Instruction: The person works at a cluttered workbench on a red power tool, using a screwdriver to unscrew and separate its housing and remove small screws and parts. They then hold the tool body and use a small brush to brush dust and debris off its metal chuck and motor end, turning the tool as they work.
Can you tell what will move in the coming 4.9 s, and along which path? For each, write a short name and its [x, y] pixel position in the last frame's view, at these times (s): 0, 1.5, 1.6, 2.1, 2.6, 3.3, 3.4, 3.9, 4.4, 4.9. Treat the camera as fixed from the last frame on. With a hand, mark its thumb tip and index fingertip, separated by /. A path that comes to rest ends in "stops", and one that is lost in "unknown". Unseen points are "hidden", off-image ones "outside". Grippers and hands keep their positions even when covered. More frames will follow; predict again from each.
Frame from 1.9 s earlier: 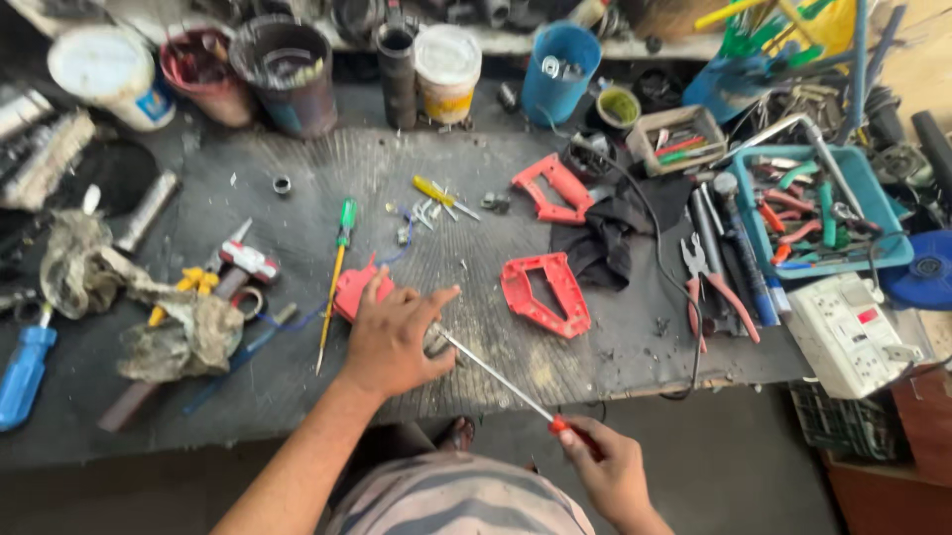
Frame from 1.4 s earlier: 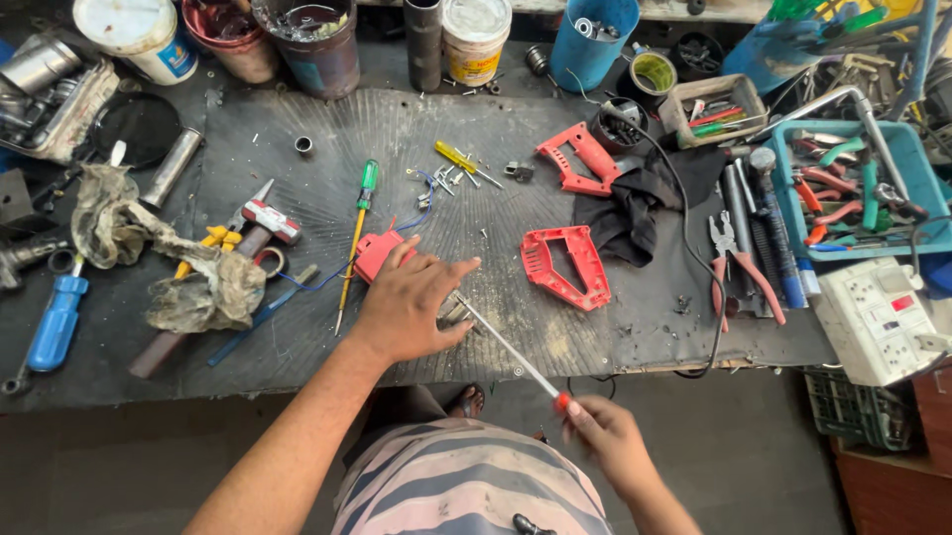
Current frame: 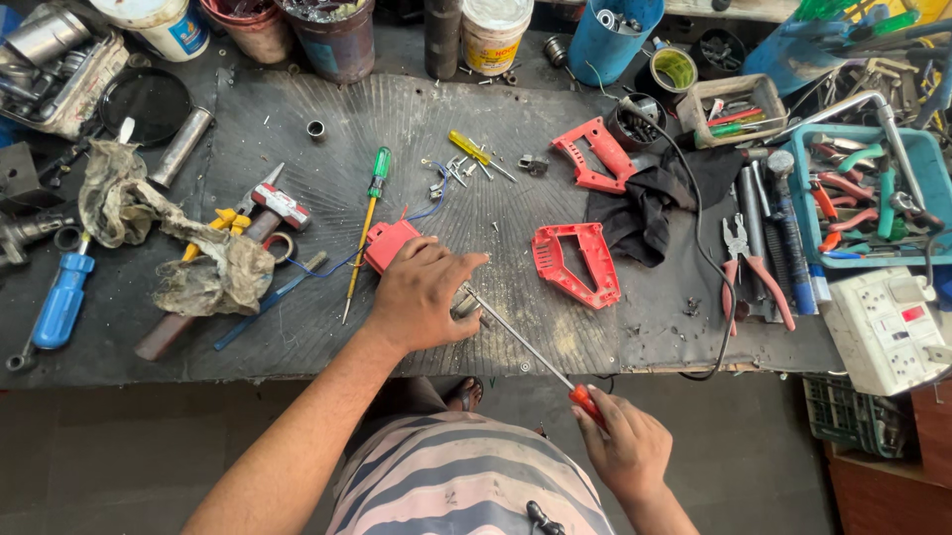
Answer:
red power tool body: [418, 267] [485, 227] [473, 245] [460, 266] [443, 266] [434, 268] [435, 266] [467, 239] [463, 267] [461, 280]
long red-handled screwdriver: [538, 357] [601, 330] [577, 354] [556, 365] [542, 363] [540, 355] [541, 352] [586, 365] [537, 394] [540, 400]
left hand: [476, 311]/[481, 256] [540, 276]/[551, 222] [542, 289]/[552, 236] [513, 308]/[521, 259] [496, 310]/[504, 255] [489, 306]/[497, 254] [488, 308]/[497, 255] [542, 282]/[525, 249] [480, 330]/[545, 255] [507, 344]/[510, 261]
right hand: [577, 408]/[592, 391] [641, 384]/[657, 368] [627, 391]/[629, 383] [587, 409]/[590, 394] [573, 414]/[578, 404] [568, 390]/[573, 396] [575, 386]/[576, 399] [614, 420]/[611, 428] [567, 444]/[580, 430] [575, 445]/[592, 433]

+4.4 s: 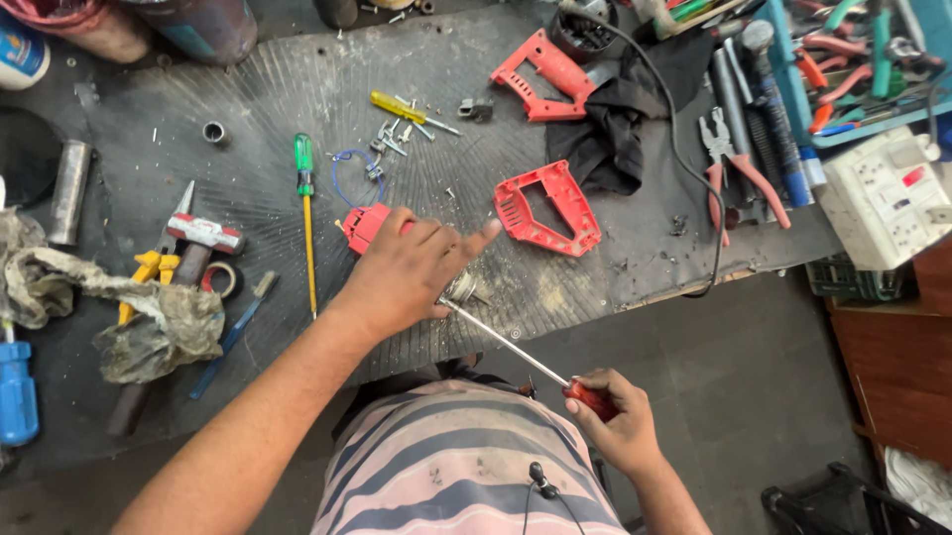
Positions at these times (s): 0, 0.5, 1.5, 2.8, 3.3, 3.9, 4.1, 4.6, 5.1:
long red-handled screwdriver: [528, 358] [531, 366] [527, 360] [508, 354] [518, 354] [518, 343] [520, 340] [517, 350] [513, 355]
left hand: [445, 315]/[492, 219] [477, 325]/[450, 240] [436, 325]/[464, 245] [431, 312]/[468, 218] [430, 309]/[459, 224] [431, 307]/[455, 223] [428, 308]/[458, 221] [441, 306]/[469, 219] [464, 320]/[489, 229]
right hand: [568, 403]/[580, 386] [575, 404]/[591, 390] [584, 391]/[578, 395] [557, 396]/[555, 391] [564, 397]/[570, 359] [565, 398]/[580, 369] [566, 383]/[574, 359] [564, 397]/[579, 374] [573, 408]/[585, 388]

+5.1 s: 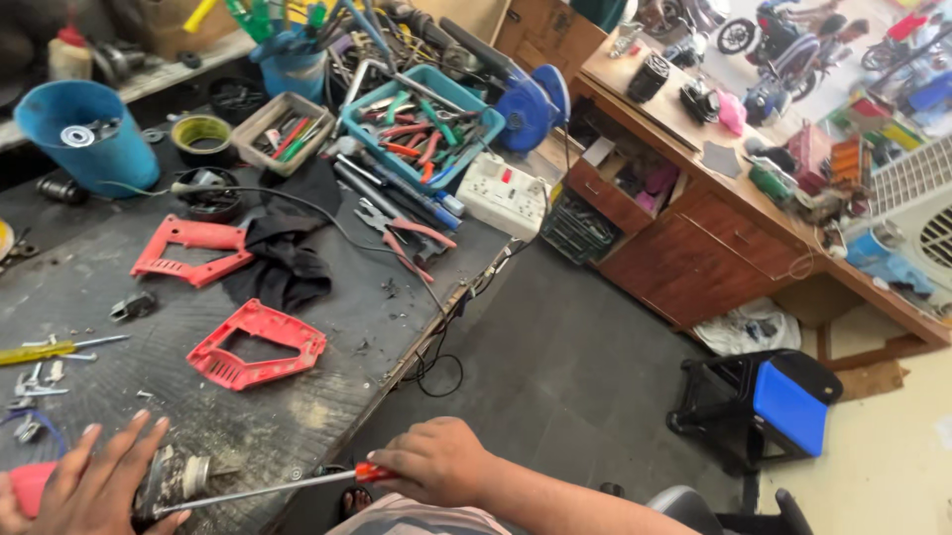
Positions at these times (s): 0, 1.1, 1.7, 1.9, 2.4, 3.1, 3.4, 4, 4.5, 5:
red power tool body: [101, 484] [185, 524] outside outside outside outside [112, 532] [103, 516] [75, 528] outside
long red-handled screwdriver: [292, 486] [291, 534] outside outside outside [301, 534] [298, 529] [303, 515] [317, 506] [316, 504]
left hand: [215, 493]/[169, 397] [261, 514]/[235, 421] [247, 532]/[226, 453] [255, 526]/[227, 461] outside/[242, 459] [216, 527]/[200, 439] [215, 522]/[191, 442] [207, 507]/[179, 428] outside/[181, 438] outside/[171, 460]
right hand: [381, 487]/[375, 462] outside/[373, 525] outside outside outside outside outside/[389, 508] [386, 522]/[386, 489] [384, 532]/[386, 521] [374, 517]/[374, 491]

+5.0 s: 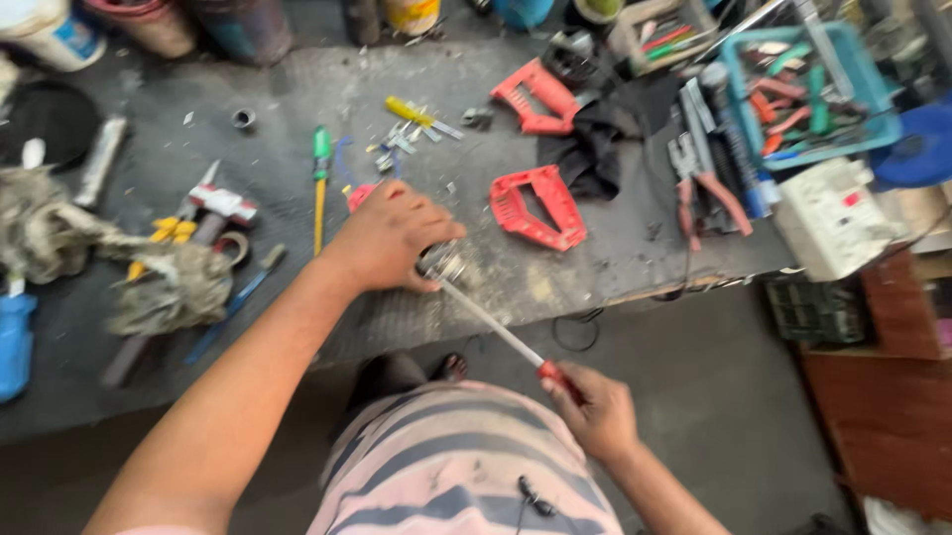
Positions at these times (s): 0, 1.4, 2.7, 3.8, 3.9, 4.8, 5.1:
long red-handled screwdriver: [510, 340] [539, 379] [757, 312] [567, 332] [500, 316] [520, 332] [517, 343]
long silver screw: hidden hidden hidden [457, 224] [438, 233] [445, 266] [444, 272]
left hand: [437, 293]/[469, 233] [434, 258]/[459, 211] [432, 117]/[427, 113] [460, 221]/[461, 208] [440, 227]/[443, 221] [447, 271]/[450, 264] [450, 274]/[454, 266]
right hand: [546, 385]/[555, 368] [564, 400]/[556, 409] [781, 329]/[711, 337] [570, 344]/[570, 337] [548, 366]/[548, 348] [557, 379]/[555, 356] [552, 392]/[545, 375]

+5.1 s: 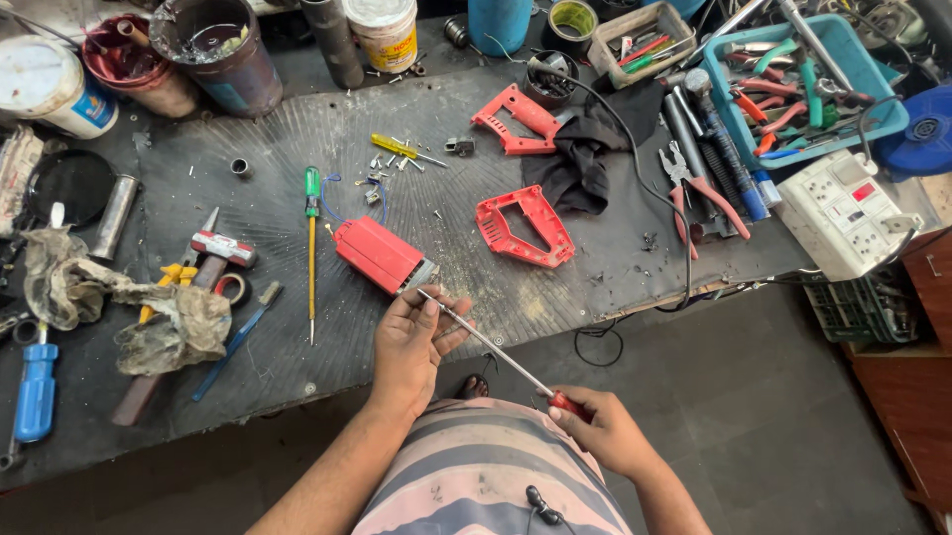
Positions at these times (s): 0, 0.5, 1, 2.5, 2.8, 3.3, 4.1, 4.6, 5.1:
long red-handled screwdriver: [515, 364] [533, 361] [536, 348] [531, 340] [530, 326] [526, 331] [518, 324] [519, 335] [507, 343]
long silver screw: [428, 297] [444, 281] [446, 277] [444, 274] hidden hidden hidden hidden hidden
left hand: [434, 299]/[439, 291] [450, 291]/[465, 283] [447, 279]/[465, 274] [533, 333]/[530, 331] [433, 229]/[418, 229] [429, 229]/[400, 243] [423, 231]/[396, 246] stops
right hand: [552, 413]/[546, 395] [574, 415]/[586, 398] [579, 394]/[594, 379] [577, 384]/[595, 372] [584, 372]/[599, 361] [566, 381]/[582, 363] [561, 378]/[575, 362] [552, 373]/[557, 370] [536, 370]/[530, 378]

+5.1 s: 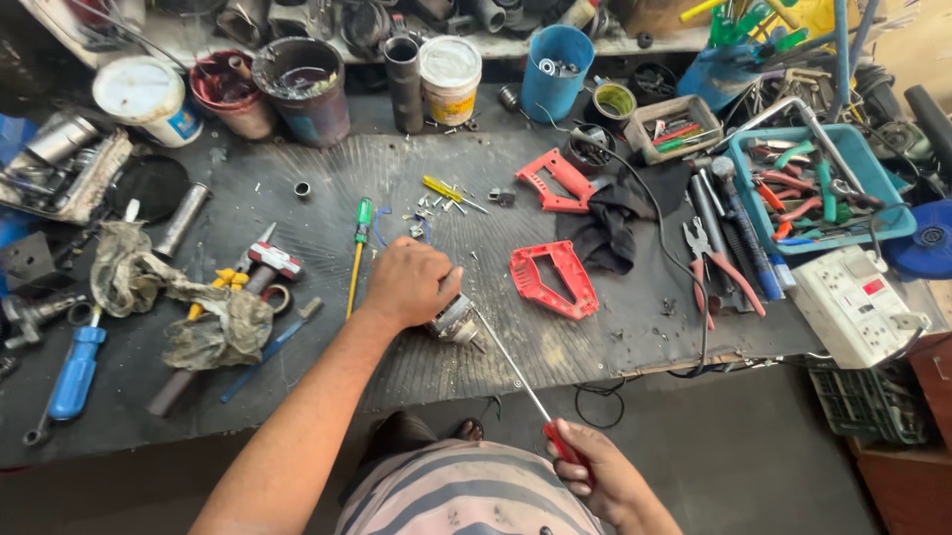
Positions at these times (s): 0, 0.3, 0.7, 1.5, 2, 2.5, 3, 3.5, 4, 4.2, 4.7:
red power tool body: [427, 297] [430, 299] [425, 298] [427, 297] [423, 303] [423, 301] [423, 301] [420, 299] [420, 303] [413, 308] [400, 332]
long red-handled screwdriver: [528, 388] [545, 365] [517, 346] [535, 387] [535, 382] [545, 379] [538, 376] [532, 380] [520, 394] [522, 390] [547, 419]
left hand: [468, 271]/[444, 278] [467, 268]/[442, 276] [461, 266]/[442, 273] [467, 273]/[447, 278] [463, 275]/[444, 278] [466, 276]/[447, 279] [466, 273]/[448, 277] [465, 274]/[446, 279] [458, 278]/[433, 288] [439, 286]/[439, 293] [392, 381]/[419, 304]
right hand: [554, 418]/[546, 425] [567, 394]/[587, 379] [505, 373]/[520, 359] [557, 425]/[569, 409] [579, 408]/[577, 408] [576, 427]/[597, 409] [566, 420]/[582, 408] [560, 426]/[572, 414] [552, 416]/[553, 455] [559, 412]/[559, 444] [576, 450]/[592, 437]

